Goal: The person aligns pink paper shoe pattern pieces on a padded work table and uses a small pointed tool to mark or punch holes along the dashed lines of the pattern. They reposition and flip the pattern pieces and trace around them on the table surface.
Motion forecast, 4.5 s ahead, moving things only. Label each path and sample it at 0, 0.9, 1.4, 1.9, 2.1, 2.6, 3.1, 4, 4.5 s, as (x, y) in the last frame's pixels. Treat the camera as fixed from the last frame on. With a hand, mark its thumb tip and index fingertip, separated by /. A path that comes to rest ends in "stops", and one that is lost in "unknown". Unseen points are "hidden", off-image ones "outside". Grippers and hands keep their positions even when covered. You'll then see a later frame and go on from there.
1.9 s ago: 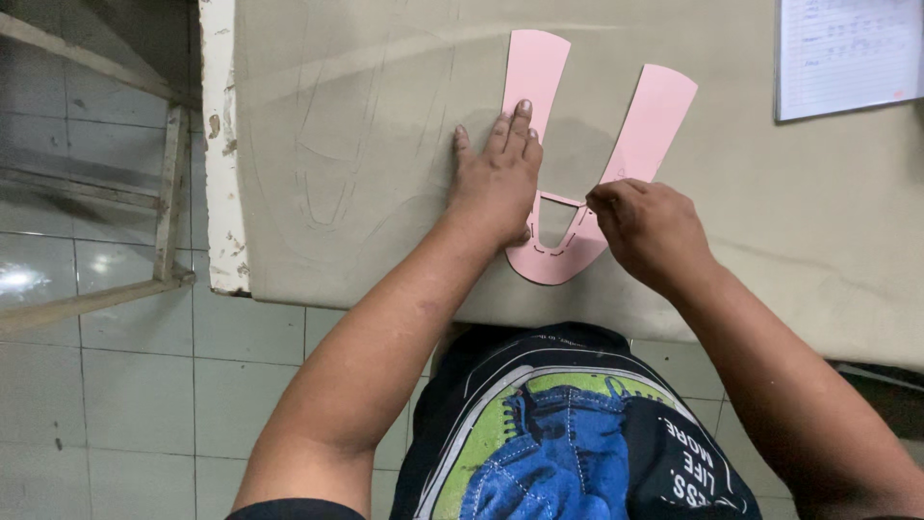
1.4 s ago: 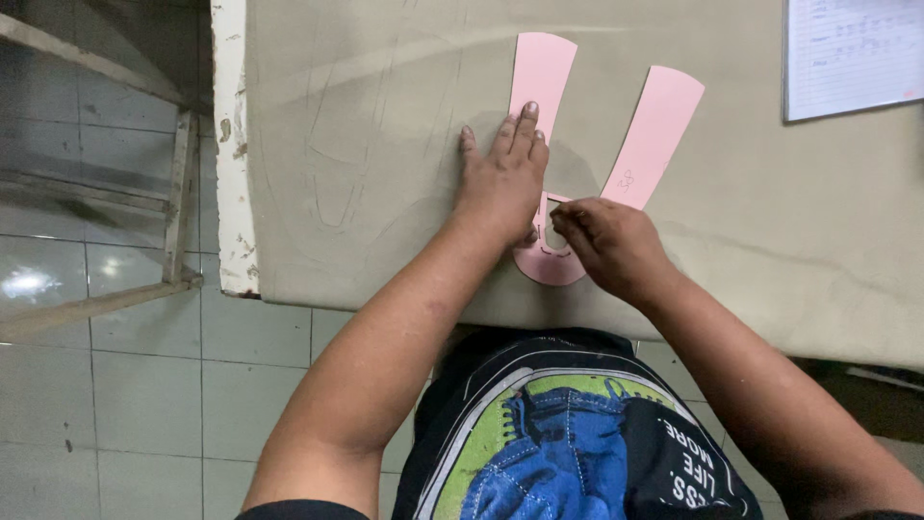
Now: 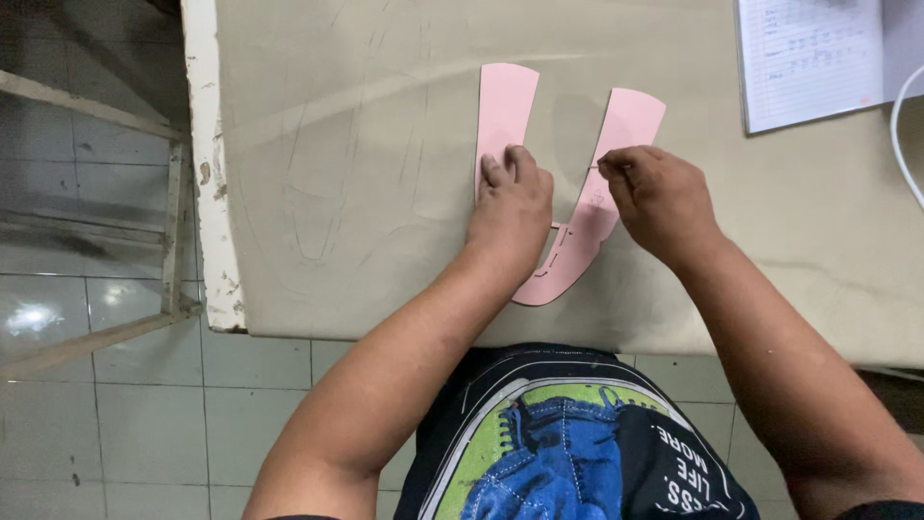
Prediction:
thin pointed marking tool: (596, 166) (617, 95) (657, 103) (671, 110) (666, 117) (651, 142) (601, 241) (585, 273) (547, 304)
left hand: (520, 214)/(518, 166) (531, 221)/(588, 180) (527, 231)/(588, 178) (520, 249)/(585, 180) (516, 248)/(584, 178) (514, 247)/(581, 181) (522, 248)/(577, 190) (523, 265)/(529, 164) (510, 247)/(521, 168)
right hand: (605, 176)/(605, 171) (628, 90)/(630, 89) (662, 93)/(664, 95) (685, 108)/(684, 107) (669, 127)/(674, 123) (656, 153)/(658, 149) (613, 245)/(615, 239) (585, 288)/(588, 279) (551, 318)/(548, 306)

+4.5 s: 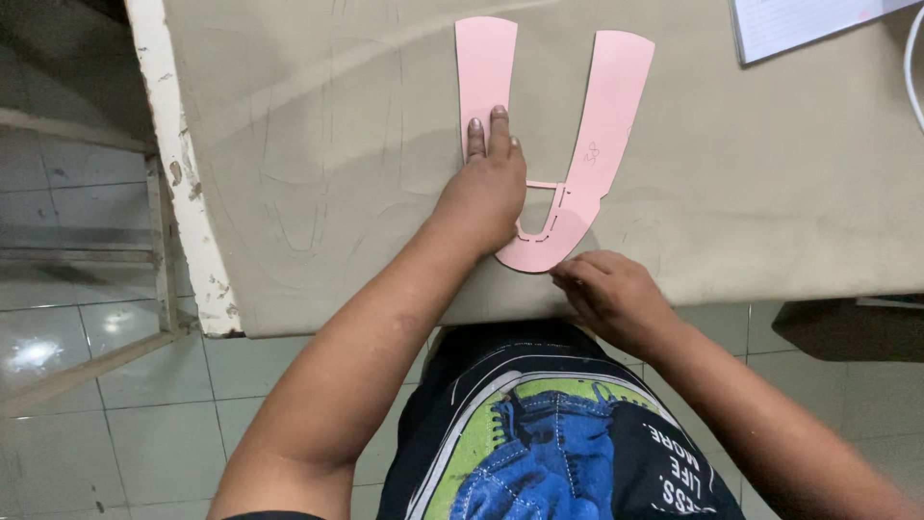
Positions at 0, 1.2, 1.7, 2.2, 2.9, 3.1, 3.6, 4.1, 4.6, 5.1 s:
thin pointed marking tool: (553, 272) (536, 181) (477, 95) (549, 171) (527, 187) (524, 191) (528, 213) (529, 231) (543, 241) (555, 240)
left hand: (508, 219)/(510, 136) (533, 229)/(519, 187) (532, 236)/(520, 194) (515, 240)/(509, 198) (522, 251)/(505, 201) (523, 251)/(506, 200) (524, 251)/(505, 200) (523, 252)/(504, 199) (526, 260)/(500, 198) (525, 261)/(500, 197)
right hand: (559, 286)/(554, 274) (559, 197)/(555, 184) (486, 106)/(487, 106) (562, 185)/(557, 179) (534, 212)/(529, 202) (534, 207)/(531, 197) (543, 221)/(540, 213) (546, 239)/(540, 230) (552, 259)/(546, 247) (572, 246)/(570, 239)

